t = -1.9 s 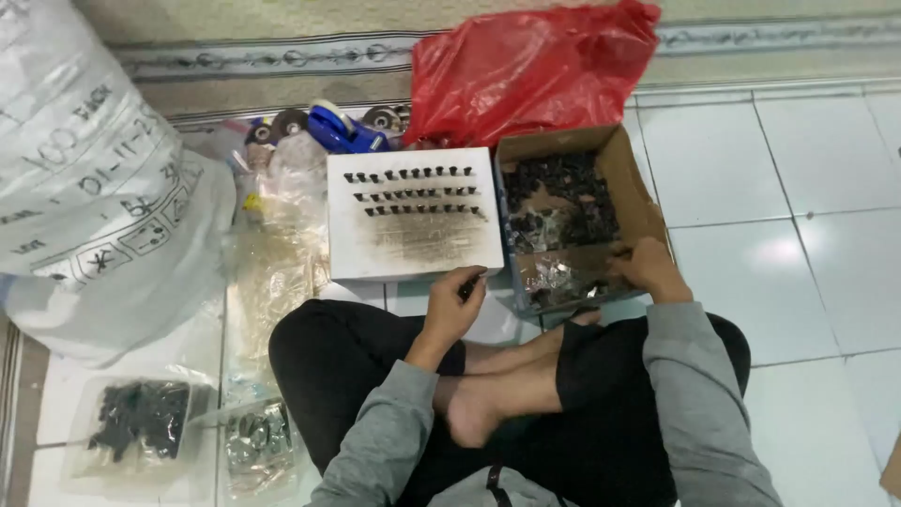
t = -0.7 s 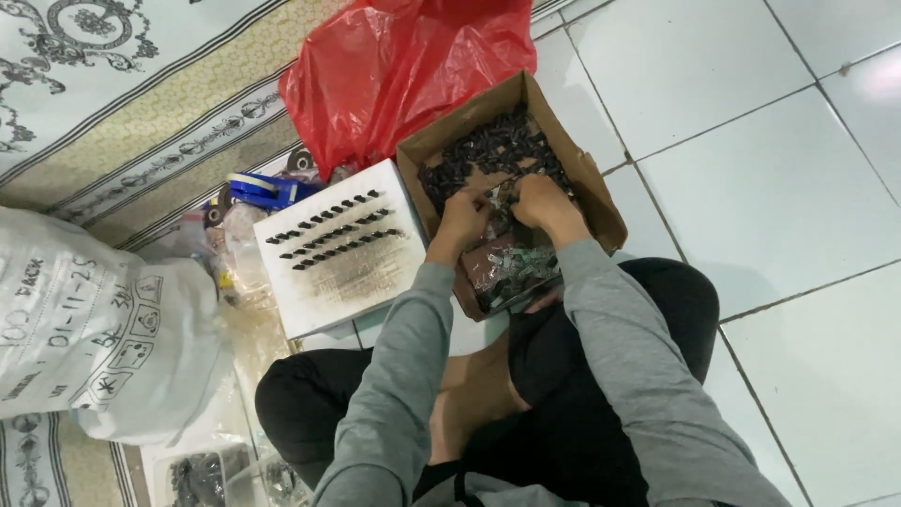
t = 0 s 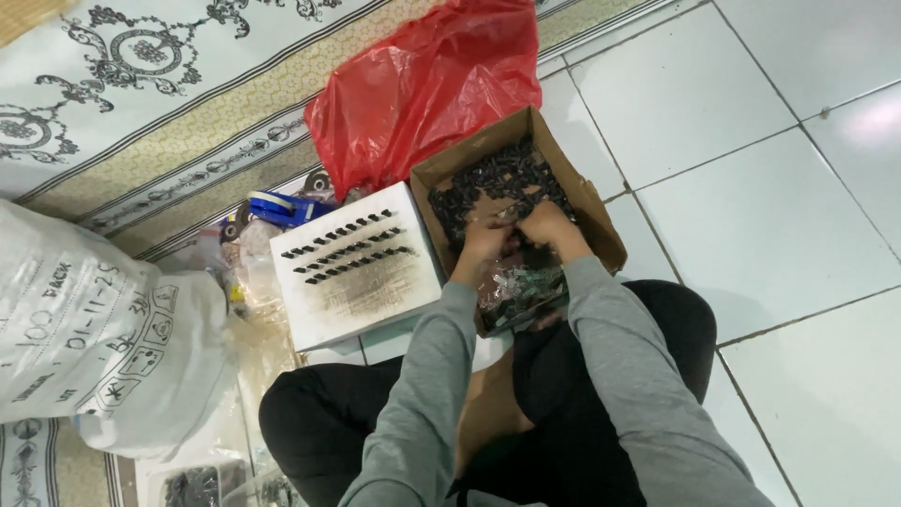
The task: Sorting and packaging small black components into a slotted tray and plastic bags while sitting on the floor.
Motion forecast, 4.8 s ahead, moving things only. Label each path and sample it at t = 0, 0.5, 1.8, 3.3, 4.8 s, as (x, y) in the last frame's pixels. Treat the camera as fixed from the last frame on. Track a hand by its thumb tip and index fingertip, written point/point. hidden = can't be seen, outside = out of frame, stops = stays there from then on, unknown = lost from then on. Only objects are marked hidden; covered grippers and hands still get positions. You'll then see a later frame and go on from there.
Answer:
crinkled clear bag of shiny parts: (518, 275) (503, 281) (515, 295) stops
left hand: (515, 230)/(515, 222) (459, 255)/(460, 243) (367, 355)/(376, 347) (330, 320)/(326, 306) (261, 418)/(254, 408)
right hand: (513, 221)/(535, 211) (496, 217)/(501, 222) (373, 362)/(374, 359) (276, 305)/(273, 298) (410, 373)/(412, 360)

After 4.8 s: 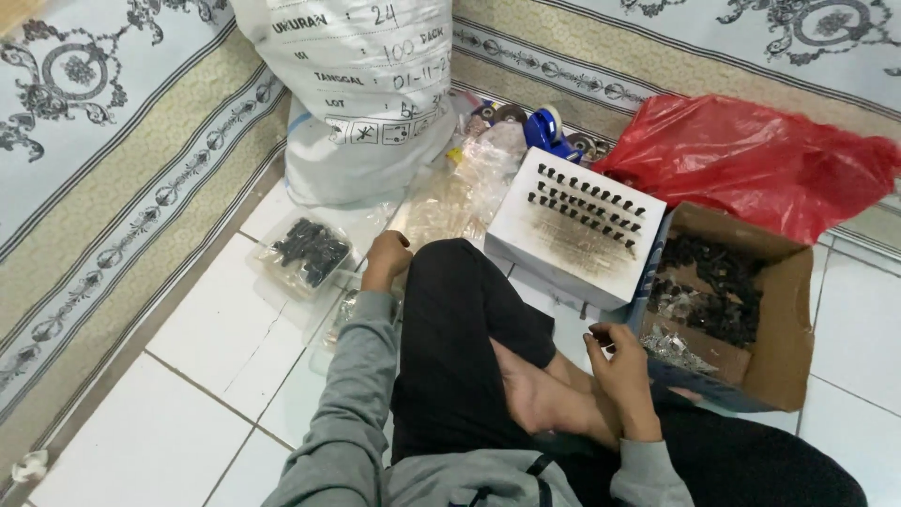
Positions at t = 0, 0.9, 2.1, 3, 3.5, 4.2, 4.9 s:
small clear plastic bag: hidden (573, 352) (598, 361) (605, 348) (584, 339) (598, 342) (599, 344)
left hand: (407, 256)/(404, 245) (558, 333)/(550, 306) (593, 372)/(594, 367) (587, 364)/(585, 340) (577, 353)/(587, 337) (589, 379)/(588, 363) (590, 348)/(591, 340)
right hand: (584, 337)/(591, 330) (567, 393)/(563, 384) (610, 360)/(615, 346) (605, 374)/(625, 342) (604, 373)/(607, 363) (603, 377)/(629, 339) (604, 363)/(603, 356)

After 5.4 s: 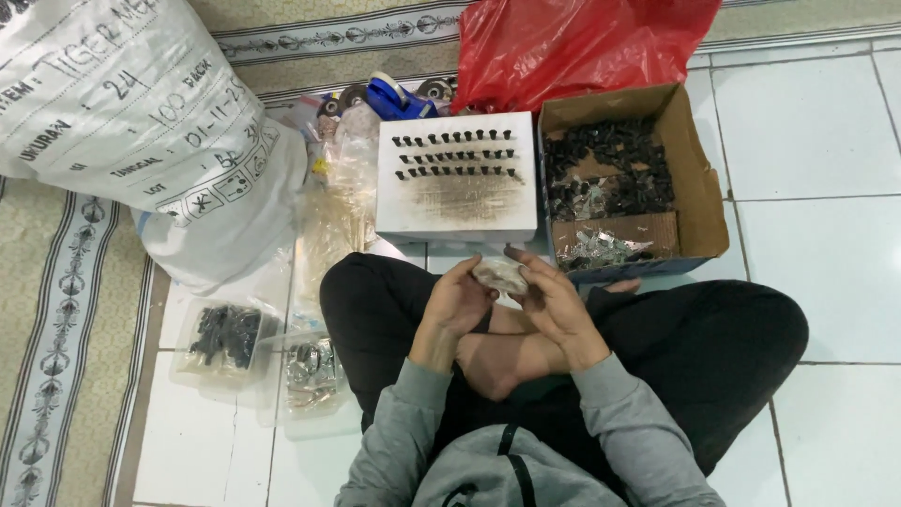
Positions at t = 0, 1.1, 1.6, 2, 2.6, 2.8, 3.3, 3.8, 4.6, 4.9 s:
small clear plastic bag: (500, 276) (506, 254) (471, 202) (454, 189) (450, 188) (451, 188) (455, 194) (459, 184) stops
left hand: (479, 252)/(485, 260) (487, 264)/(486, 244) (455, 204)/(455, 201) (440, 191)/(442, 190) (436, 188)/(439, 185) (438, 187)/(441, 186) (447, 186)/(449, 186) (440, 182)/(444, 184) stops
right hand: (519, 264)/(509, 248) (529, 258)/(529, 238) (529, 206)/(543, 196) (515, 169)/(522, 144) (525, 140)/(527, 125) (519, 131)/(512, 121) (466, 185)/(457, 181) (510, 169)/(514, 151) (523, 130)/(524, 117) (514, 126)/(509, 114)

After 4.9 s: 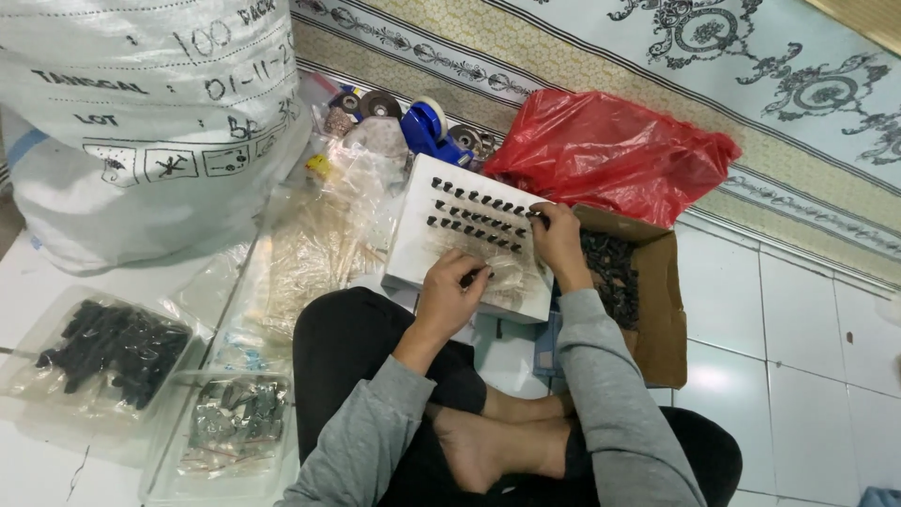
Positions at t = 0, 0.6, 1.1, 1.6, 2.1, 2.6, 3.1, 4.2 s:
small clear plastic bag: (501, 275) (492, 273) (502, 274) (498, 271) (492, 266) (482, 259) (478, 254) (472, 263)
left hand: (485, 268)/(486, 270) (484, 265)/(485, 265) (484, 263)/(485, 263) (482, 266)/(482, 266) (473, 260)/(475, 265) (467, 255)/(466, 257) (469, 254)/(468, 255) (454, 262)/(451, 253)
right hand: (533, 222)/(531, 208) (502, 278)/(489, 270) (530, 264)/(545, 228) (523, 240)/(524, 227) (527, 220)/(523, 201) (530, 230)/(528, 218) (481, 266)/(484, 245) (509, 256)/(518, 235)

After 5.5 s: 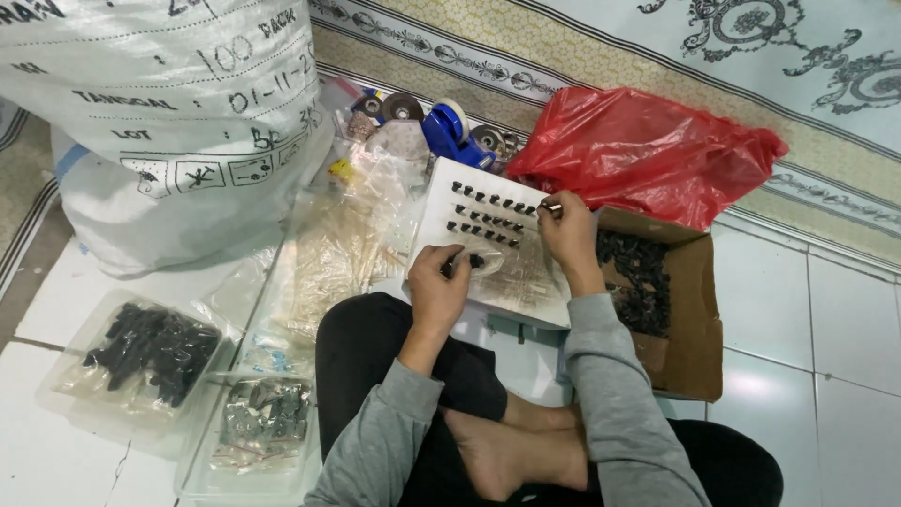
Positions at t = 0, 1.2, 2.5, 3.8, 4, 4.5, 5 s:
right hand: (543, 214)/(546, 205) (528, 262)/(530, 246) (524, 221)/(529, 197) (489, 266)/(492, 254) (493, 278)/(493, 269) (497, 244)/(510, 225) (516, 221)/(519, 212)

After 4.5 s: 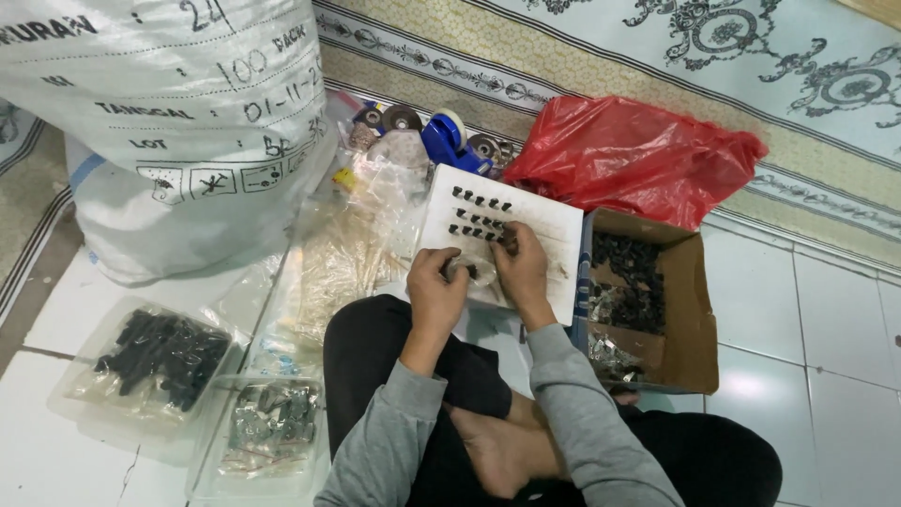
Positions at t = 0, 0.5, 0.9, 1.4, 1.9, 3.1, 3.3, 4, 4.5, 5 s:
left hand: (459, 271)/(460, 254) (458, 266)/(459, 250) (464, 267)/(461, 249) (462, 252)/(459, 245) (455, 248)/(456, 241) (454, 246)/(453, 241) (453, 247)/(449, 242) (449, 256)/(450, 242) (446, 254)/(450, 242) (454, 251)/(452, 241)
right hand: (492, 246)/(504, 228) (510, 224)/(513, 216) (505, 216)/(501, 203) (478, 265)/(468, 255) (500, 248)/(516, 214) (497, 229)/(494, 216) (469, 259)/(461, 247) (489, 237)/(505, 210) (480, 226)/(486, 211) (493, 223)/(490, 213)

